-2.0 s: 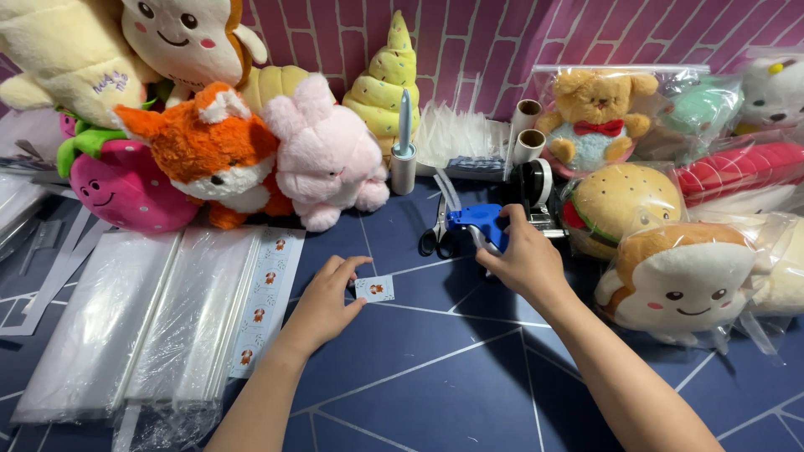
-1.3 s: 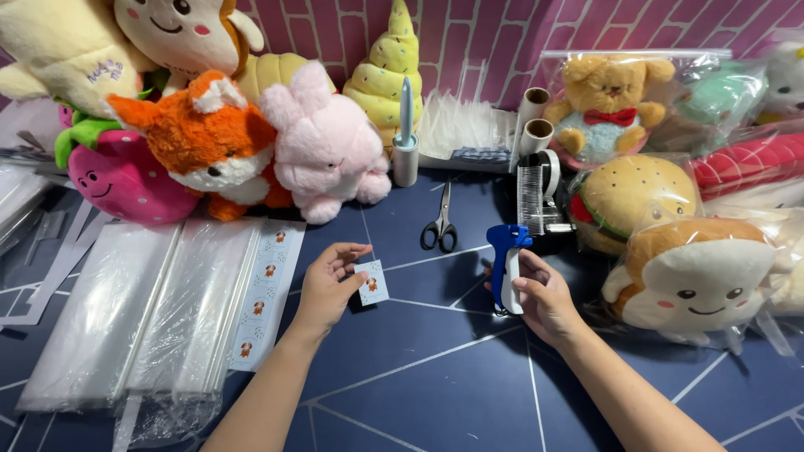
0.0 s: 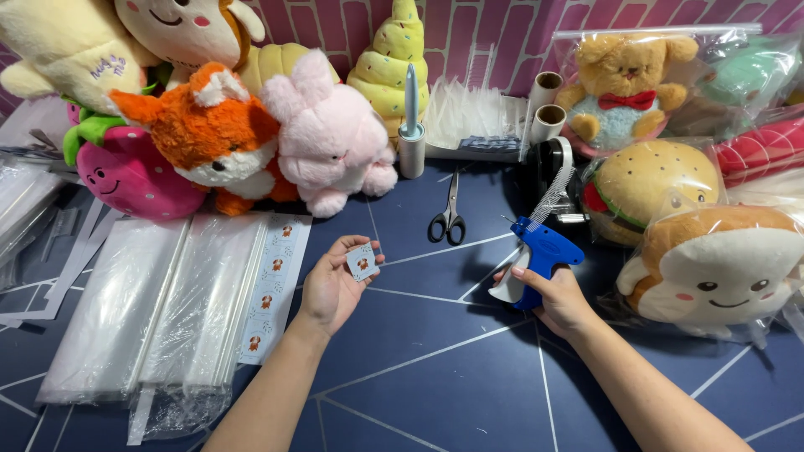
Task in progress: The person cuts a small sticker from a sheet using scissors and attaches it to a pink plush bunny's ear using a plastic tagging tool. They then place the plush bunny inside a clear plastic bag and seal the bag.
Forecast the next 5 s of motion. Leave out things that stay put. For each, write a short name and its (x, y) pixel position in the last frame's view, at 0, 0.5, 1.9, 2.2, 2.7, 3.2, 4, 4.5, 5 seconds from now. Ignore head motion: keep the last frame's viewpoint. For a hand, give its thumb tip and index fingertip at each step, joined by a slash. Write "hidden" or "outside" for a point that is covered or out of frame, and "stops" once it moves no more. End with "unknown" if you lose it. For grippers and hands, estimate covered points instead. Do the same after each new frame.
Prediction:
small light blue paper tag: (362, 262) (367, 265) (421, 301) (421, 301) (427, 294) (443, 305) hidden hidden (503, 289)
blue tagging gun: (540, 255) (540, 254) (487, 315) (486, 314) (487, 315) (487, 316) (511, 290) (510, 288) (561, 286)
pink plush bunny: (332, 141) (332, 141) (332, 141) (332, 141) (332, 141) (332, 141) (332, 141) (340, 153) (419, 282)
left hand: (347, 257)/(362, 240) (346, 257)/(378, 234) (415, 289)/(416, 295) (418, 294)/(419, 295) (425, 300)/(423, 291) (441, 312)/(436, 300) (315, 193)/(273, 168) (337, 181)/(293, 149) (379, 321)/(363, 248)
right hand: (507, 269)/(511, 257) (511, 265)/(506, 260) (462, 327)/(452, 325) (461, 328)/(451, 326) (462, 329)/(454, 322) (462, 328)/(452, 323) (490, 293)/(479, 293) (488, 294)/(477, 290) (530, 297)/(510, 282)

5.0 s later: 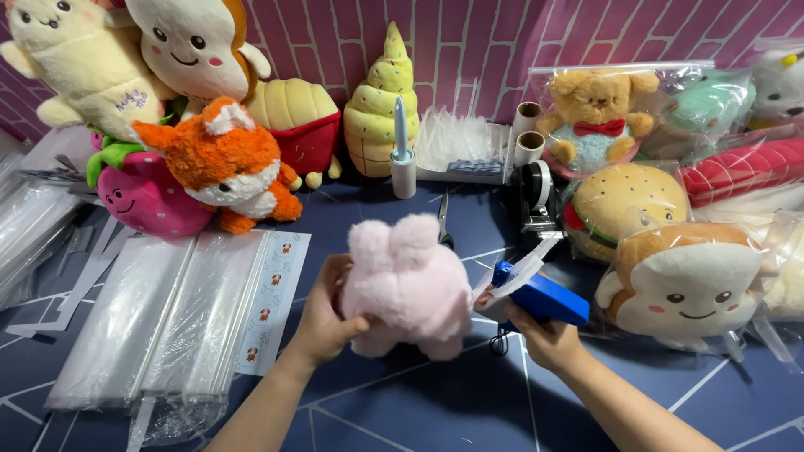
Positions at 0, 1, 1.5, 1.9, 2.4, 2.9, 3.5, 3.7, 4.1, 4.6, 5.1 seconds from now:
small light blue paper tag: (485, 299) (480, 286) (463, 295) (468, 299) (468, 303) (467, 303) (465, 304) (464, 304) (458, 302) stops
blue tagging gun: (538, 295) (537, 270) (517, 275) (521, 275) (521, 276) (518, 277) (514, 283) (514, 284) (512, 293) (516, 292) (504, 293)
pink plush bunny: (407, 293) (416, 293) (425, 291) (428, 296) (434, 298) (433, 298) (435, 298) (435, 298) (432, 295) stops
left hand: (367, 327)/(355, 261) (413, 253)/(407, 205) (423, 289)/(424, 261) (427, 274)/(427, 272) (442, 276)/(437, 275) (440, 276)/(433, 275) (445, 273)/(437, 275) (443, 273)/(438, 271) (430, 272)/(431, 264) (418, 262)/(420, 259) (424, 261)/(423, 263)
right hand: (509, 305)/(491, 292) (503, 293)/(516, 304) (484, 292)/(496, 301) (486, 296)/(497, 305) (488, 300)/(497, 307) (487, 298)/(493, 302) (480, 293)/(491, 300) (481, 295)/(490, 302) (485, 299)/(482, 292) (487, 298)/(487, 288) (479, 299)/(476, 295)

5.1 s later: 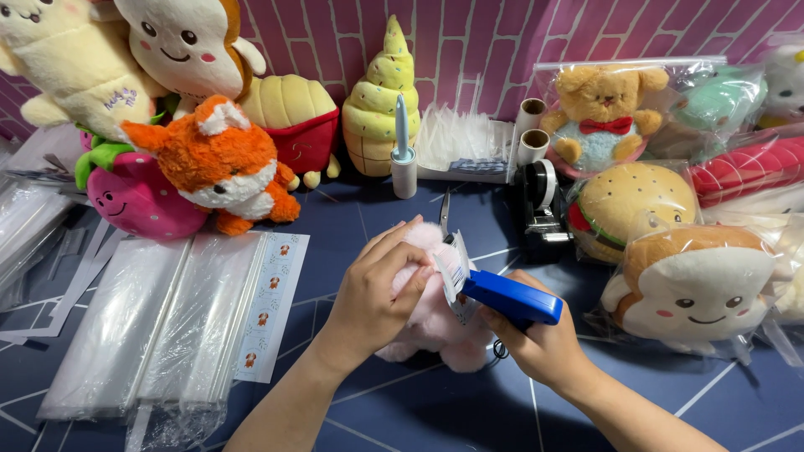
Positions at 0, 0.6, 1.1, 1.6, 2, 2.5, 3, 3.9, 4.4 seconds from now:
small light blue paper tag: (460, 303) (465, 293) (467, 296) (466, 296) (465, 294) (466, 296) (464, 293) (477, 307) (472, 298)
left hand: (427, 268)/(427, 268) (442, 278)/(430, 276) (434, 270)/(433, 264) (432, 265)/(429, 260) (433, 265)/(432, 266) (436, 267)/(433, 264) (446, 274)/(434, 274) (443, 285)/(445, 268) (427, 265)/(429, 260)

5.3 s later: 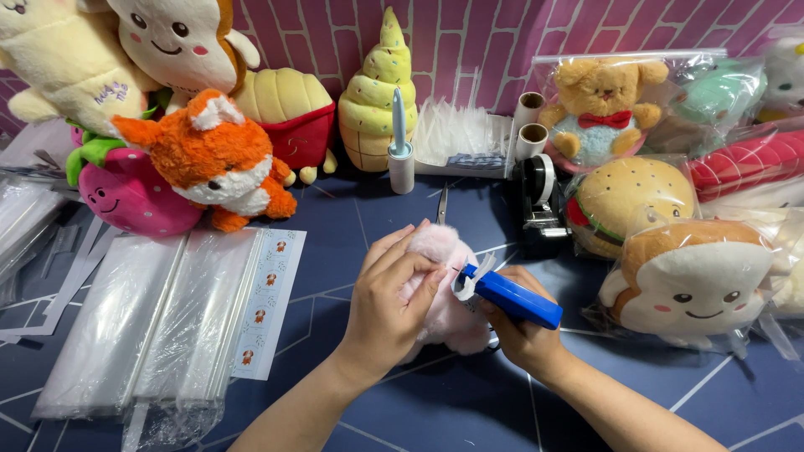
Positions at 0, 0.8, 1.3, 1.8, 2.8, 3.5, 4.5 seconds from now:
small light blue paper tag: (461, 289) (475, 302) hidden hidden hidden (482, 271) (477, 243)
blue tagging gun: (513, 299) (520, 307) (523, 325) (522, 329) (530, 309) (533, 285) (550, 304)
pink plush bunny: (442, 295) (443, 291) (444, 295) (446, 301) (444, 297) (433, 281) (431, 277)
left hand: (444, 270)/(438, 272) (445, 280)/(446, 276) (446, 290)/(451, 279) (456, 307)/(466, 290) (463, 298)/(465, 274) (443, 285)/(402, 192) (430, 282)/(412, 246)
right hand: (484, 297)/(482, 296) (491, 308)/(489, 305) (494, 321)/(491, 302) (483, 323)/(491, 306) (491, 299)/(495, 312) (499, 281)/(505, 304) (512, 300)/(516, 317)

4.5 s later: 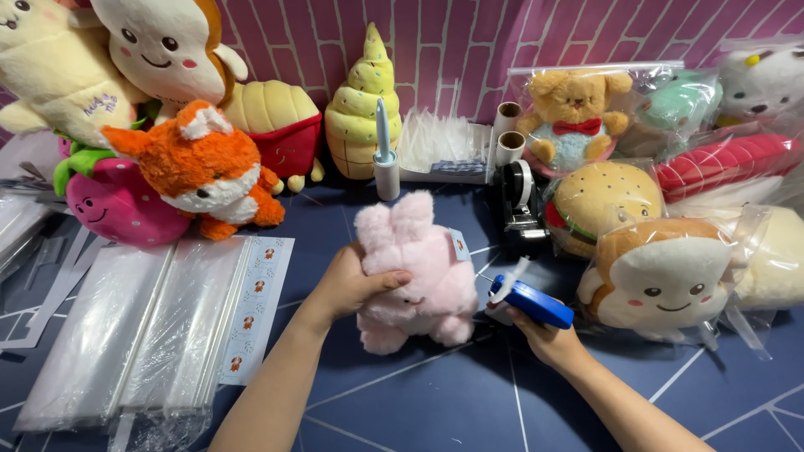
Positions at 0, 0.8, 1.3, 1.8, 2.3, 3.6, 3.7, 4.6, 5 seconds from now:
small light blue paper tag: (460, 245) (430, 236) (425, 231) (432, 233) (447, 248) (404, 226) (391, 219) (342, 139) (335, 148)
blue tagging gun: (531, 303) (519, 284) (472, 245) (476, 249) stops
pink plush bunny: (416, 279) (395, 279) (389, 271) (394, 270) (400, 275) (357, 232) (344, 226) (307, 162) (300, 164)
left hand: (414, 282)/(398, 250) (387, 329)/(345, 260) (378, 312)/(339, 251) (396, 319)/(343, 245) (393, 330)/(355, 254) (353, 274)/(311, 239) (340, 268)/(300, 240) (308, 206)/(278, 199) (294, 223)/(263, 209)
right hand: (494, 298)/(499, 316) (523, 292)/(533, 269) (485, 262)/(499, 225) (486, 278)/(484, 248) (446, 267)/(454, 213) (409, 268)/(408, 257) (397, 259)/(398, 242) (366, 217)/(359, 194) (374, 232)/(368, 213)

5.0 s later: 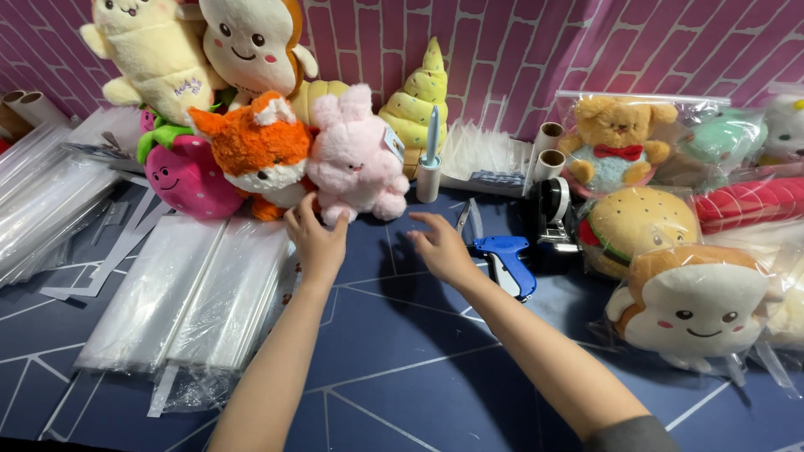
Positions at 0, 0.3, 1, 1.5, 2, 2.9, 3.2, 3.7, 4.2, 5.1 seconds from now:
left hand: (342, 214)/(315, 199) (303, 335)/(305, 323) (212, 378)/(195, 367) (193, 404)/(183, 362) (146, 389)/(134, 405) (200, 387)/(193, 373) (209, 389)/(206, 374) (203, 391)/(193, 382) (205, 391)/(181, 383) (204, 373)/(129, 361)
right hand: (415, 232)/(410, 214) (496, 328)/(489, 329) (511, 321)/(505, 324) (515, 320)/(508, 325) (512, 324)/(507, 328) (510, 324)/(505, 329) stops

